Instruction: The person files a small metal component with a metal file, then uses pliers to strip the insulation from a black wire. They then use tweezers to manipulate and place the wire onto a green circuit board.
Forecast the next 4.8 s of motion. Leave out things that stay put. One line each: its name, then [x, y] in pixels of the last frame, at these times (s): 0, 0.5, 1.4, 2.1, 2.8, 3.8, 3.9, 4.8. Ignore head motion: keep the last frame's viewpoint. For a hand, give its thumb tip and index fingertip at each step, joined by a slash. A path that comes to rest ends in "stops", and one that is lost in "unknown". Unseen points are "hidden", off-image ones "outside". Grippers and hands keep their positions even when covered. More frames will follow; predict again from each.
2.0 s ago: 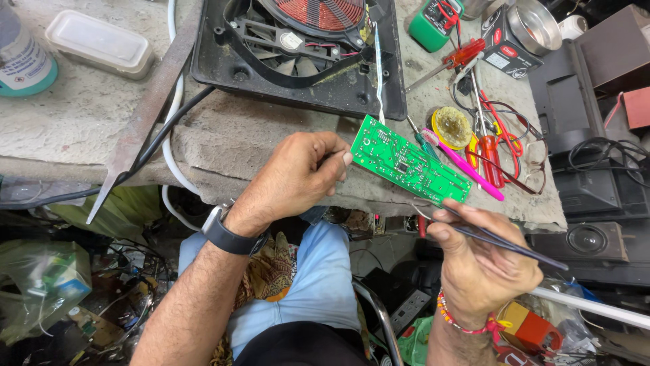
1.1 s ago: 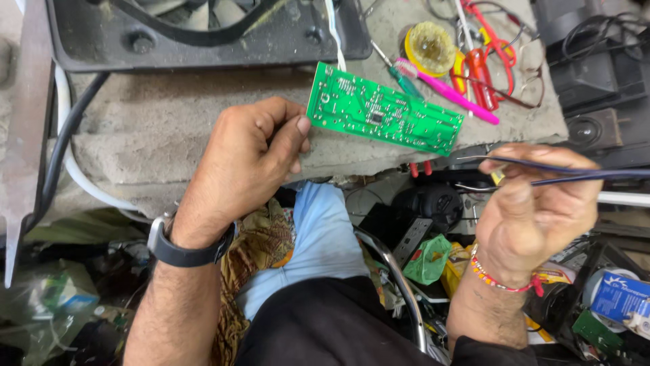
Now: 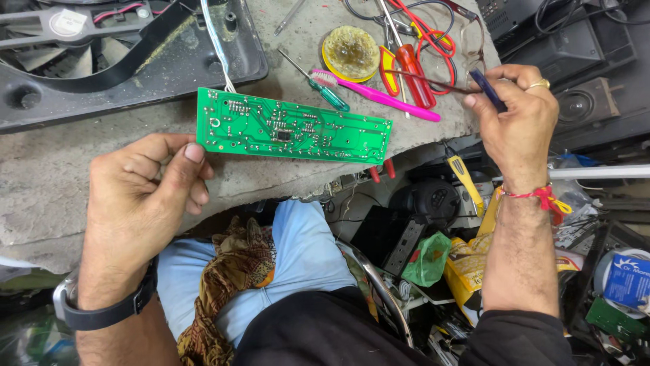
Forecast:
green circuit board: [292, 129] [295, 126] [303, 140] [292, 141] [286, 170] [286, 170] [286, 170] [283, 142]
dark curved-tip tweezers: [487, 91] [629, 154] hidden hidden hidden hidden [489, 253] [439, 167]
brown-framed eyeglasses: [465, 61] [505, 119] hidden hidden hidden hidden hidden hidden
left hand: [195, 149]/[208, 147] [197, 142]/[213, 147] [202, 149]/[212, 163] [191, 162]/[203, 150] [178, 303]/[154, 279] [166, 306]/[148, 285] [173, 260]/[157, 241] [213, 144]/[223, 143]
right hand: [475, 96]/[484, 82] [587, 140]/[596, 131] [471, 311]/[487, 297] [433, 299]/[476, 283] [406, 321]/[467, 301] [436, 232]/[530, 221] [425, 215]/[509, 203] [391, 172]/[439, 132]

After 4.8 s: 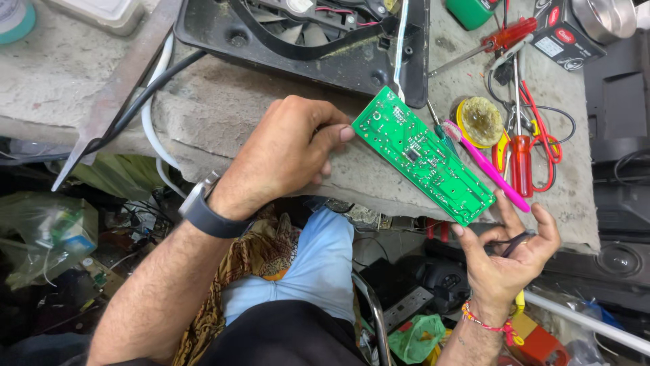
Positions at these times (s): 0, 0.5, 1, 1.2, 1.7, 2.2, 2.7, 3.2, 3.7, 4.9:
green circuit board: [424, 156] [417, 162] [422, 165] [422, 162] [421, 160] [424, 156] [423, 157] [420, 160] [413, 161] [388, 145]
dark curved-tip tweezers: [513, 244] [509, 247] [510, 247] [510, 245] [509, 253] [553, 286] [435, 298] [456, 271] [483, 235] [441, 150]
left hand: [348, 129]/[350, 132] [352, 128]/[357, 138] [357, 131]/[358, 142] [356, 136]/[359, 144] [352, 141]/[354, 150] [352, 140]/[354, 147] [350, 142]/[351, 148] [352, 148]/[352, 152] [351, 148]/[352, 151] [349, 151]/[346, 151]
right hand: [459, 227]/[528, 213] [456, 230]/[519, 218] [454, 230]/[518, 216] [454, 230]/[524, 208] [458, 238]/[535, 212] [575, 307]/[535, 268] [429, 329]/[419, 312] outside [423, 210]/[470, 200] [393, 144]/[425, 127]

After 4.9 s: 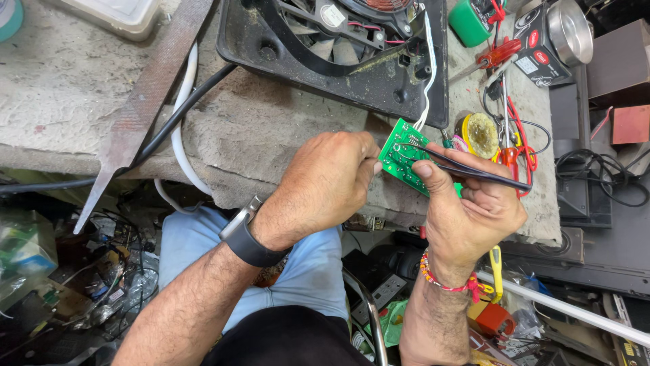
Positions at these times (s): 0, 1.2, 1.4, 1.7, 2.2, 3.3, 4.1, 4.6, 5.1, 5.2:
green circuit board: [418, 163] [429, 168] [432, 168] [434, 169] [434, 170] [438, 173] [443, 173] stops
dark curved-tip tweezers: [469, 170] [485, 155] [504, 174] [506, 188] [493, 178] [515, 251] [508, 263] [504, 259] [494, 259] [490, 258]
right hand: [420, 161]/[452, 147] [439, 145]/[473, 133] [452, 156]/[490, 148] [461, 167]/[494, 166] [451, 163]/[486, 161] [471, 229]/[514, 232] [464, 242]/[512, 243] [462, 241]/[502, 238] [453, 241]/[492, 240] [451, 240]/[487, 240]

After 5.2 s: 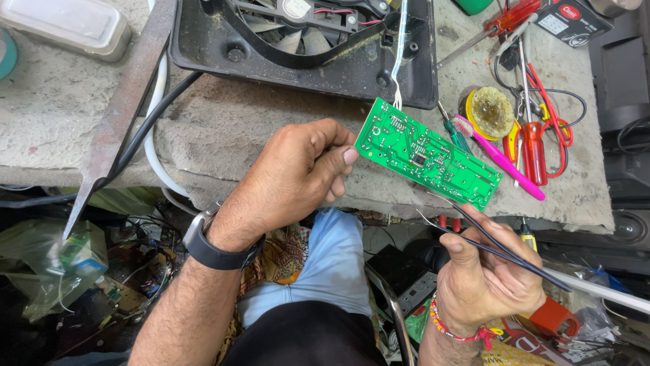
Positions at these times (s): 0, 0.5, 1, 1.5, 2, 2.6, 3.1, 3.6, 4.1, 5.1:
dark curved-tip tweezers: [494, 246] [488, 244] [483, 248] [481, 248] [477, 245] [474, 243] [474, 244] [472, 242] [465, 246] [388, 255]
right hand: [449, 227]/[491, 226] [446, 228]/[487, 223] [443, 229]/[484, 226] [437, 228]/[477, 225] [437, 228]/[476, 224] [432, 229]/[473, 225] [434, 229]/[473, 226] [432, 230]/[472, 225] [422, 237]/[462, 228] [411, 285]/[387, 271]

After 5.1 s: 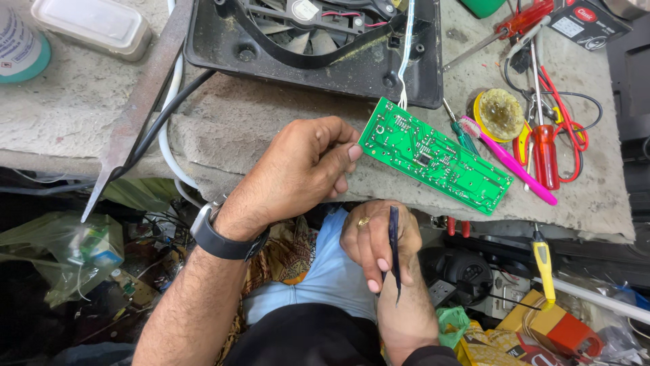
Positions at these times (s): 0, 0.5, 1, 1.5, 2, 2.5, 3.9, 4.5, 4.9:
dark curved-tip tweezers: [394, 252] [399, 245] [455, 261] [415, 218] [410, 211] [419, 216] [425, 224] [426, 225] [429, 228]
right hand: [417, 282]/[393, 267] [401, 275]/[384, 252] [416, 252]/[461, 245] [381, 197]/[427, 203] [379, 193]/[417, 198] [387, 196]/[425, 201] [394, 206]/[432, 212] [395, 208]/[434, 213] [396, 210]/[436, 216]

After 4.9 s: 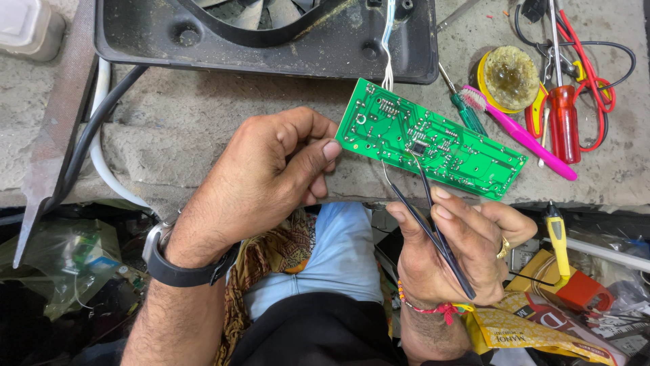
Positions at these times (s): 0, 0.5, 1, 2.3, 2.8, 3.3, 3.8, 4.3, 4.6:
green circuit board: [429, 143] [430, 145] [430, 144] [422, 138] [417, 137] stops
dark curved-tip tweezers: [430, 226] [428, 225] [432, 228] [488, 250] stops
left hand: [336, 146]/[341, 149] [339, 146]/[342, 150] [337, 148]/[340, 150] [319, 141]/[324, 138] [314, 139]/[319, 135] stops
right hand: [390, 204]/[437, 212] [389, 205]/[437, 213] [393, 205]/[440, 214] [450, 225]/[501, 241] [451, 228]/[503, 242] [450, 227]/[502, 241] [451, 227]/[501, 241] [450, 225]/[500, 240] [455, 228]/[503, 243]

